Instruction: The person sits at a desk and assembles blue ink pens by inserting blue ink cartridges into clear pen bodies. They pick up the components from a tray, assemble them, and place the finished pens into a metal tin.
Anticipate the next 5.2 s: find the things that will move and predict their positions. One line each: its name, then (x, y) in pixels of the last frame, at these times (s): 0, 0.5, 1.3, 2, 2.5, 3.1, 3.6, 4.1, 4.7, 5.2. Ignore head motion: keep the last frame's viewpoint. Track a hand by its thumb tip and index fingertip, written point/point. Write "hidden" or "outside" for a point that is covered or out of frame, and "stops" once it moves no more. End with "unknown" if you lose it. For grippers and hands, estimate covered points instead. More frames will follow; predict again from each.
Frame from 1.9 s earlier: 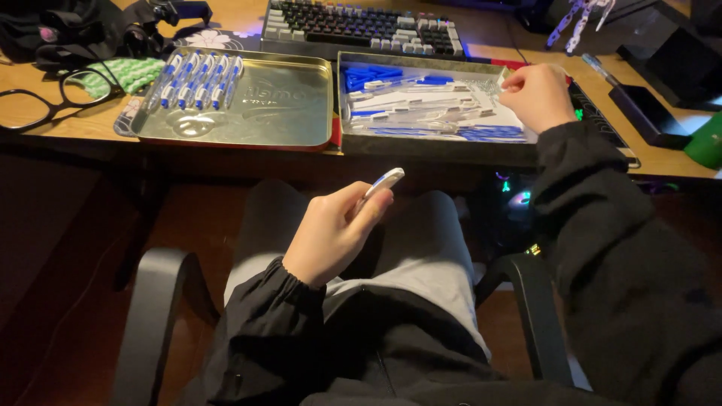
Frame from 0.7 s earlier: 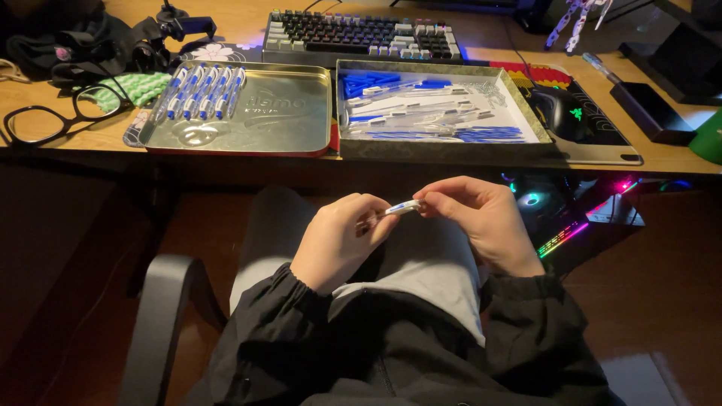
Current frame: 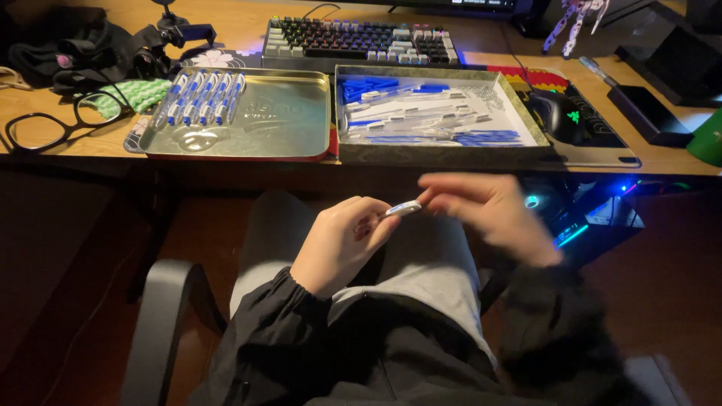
clear pen body with white clip: (389, 212) (388, 211) (388, 211) (373, 213) (373, 223) (362, 219) (365, 219) (362, 216) (365, 227) (349, 222)
thin blue ink cartridge: hidden hidden hidden (474, 173) (438, 186) (439, 189) (441, 198) (386, 207) hidden hidden
left hand: (391, 221)/(392, 217) (394, 221)/(384, 226) (393, 221)/(388, 224) (387, 214)/(400, 193) (403, 221)/(397, 219) (396, 216)/(393, 211) (389, 218)/(387, 204) (388, 214)/(386, 205) (395, 229)/(390, 223) (377, 220)/(374, 218)
right hand: (432, 202)/(422, 185) (493, 138)/(492, 139) (496, 132)/(492, 134) (477, 191)/(468, 160) (426, 192)/(409, 196) (437, 187)/(426, 185) (421, 204)/(414, 200) (428, 187)/(423, 165) (421, 59)/(424, 70) (442, 90)/(437, 96)

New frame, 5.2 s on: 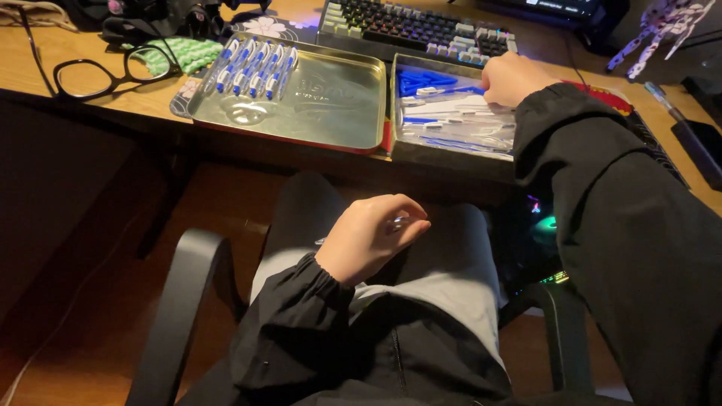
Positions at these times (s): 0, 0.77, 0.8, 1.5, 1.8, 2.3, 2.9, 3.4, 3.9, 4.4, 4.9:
clear pen body with white clip: (395, 224) (414, 233) (417, 237) (417, 227) (414, 230) (417, 226) (417, 229) (418, 234) (420, 224) (411, 211) (437, 241)
blue pen push button: hidden (558, 137) (552, 163) (450, 222) (452, 226) (463, 218) (452, 227) (456, 230) (464, 221) (445, 204) (462, 216)
left hand: (425, 228)/(421, 225) (445, 241)/(442, 237) (450, 246)/(448, 242) (449, 229)/(453, 216) (448, 235)/(448, 222) (447, 227)/(448, 218) (444, 231)/(449, 217) (450, 239)/(462, 209) (433, 229)/(443, 213) (417, 215)/(429, 204) (451, 252)/(451, 246)
right hand: (501, 97)/(493, 103) (543, 158)/(554, 105) (540, 183)/(547, 131) (454, 232)/(442, 224) (452, 235)/(444, 225) (482, 209)/(478, 202) (459, 223)/(458, 223) (465, 225)/(456, 234) (468, 209)/(460, 210) (496, 206)/(496, 163) (455, 233)/(490, 167)

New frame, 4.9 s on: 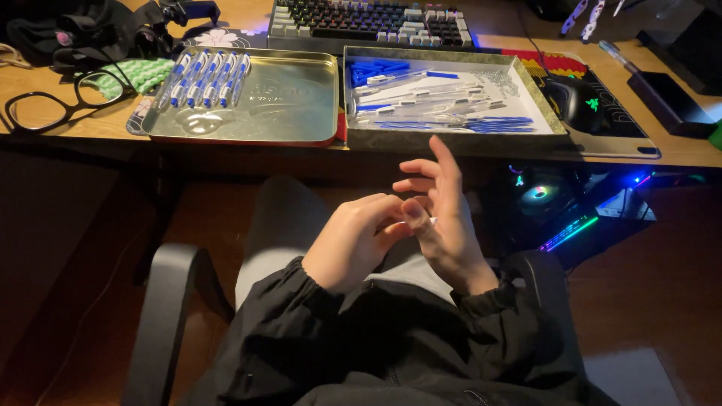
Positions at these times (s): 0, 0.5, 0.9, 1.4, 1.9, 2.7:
clear pen body with white clip: (397, 220) (396, 213) (396, 218) (374, 178) (239, 100) (298, 108)
blue pen push button: (418, 192) (436, 202) (441, 210) (412, 163) (200, 38) hidden
left hand: (412, 228)/(411, 223) (412, 220)/(417, 210) (417, 224)/(420, 215) (387, 185)/(395, 169) (236, 74)/(219, 66) (269, 117)/(281, 114)
right hand: (405, 208)/(437, 141) (474, 179)/(495, 125) (472, 183)/(478, 127) (464, 180)/(455, 134) (442, 177)/(443, 143) (436, 184)/(434, 153)

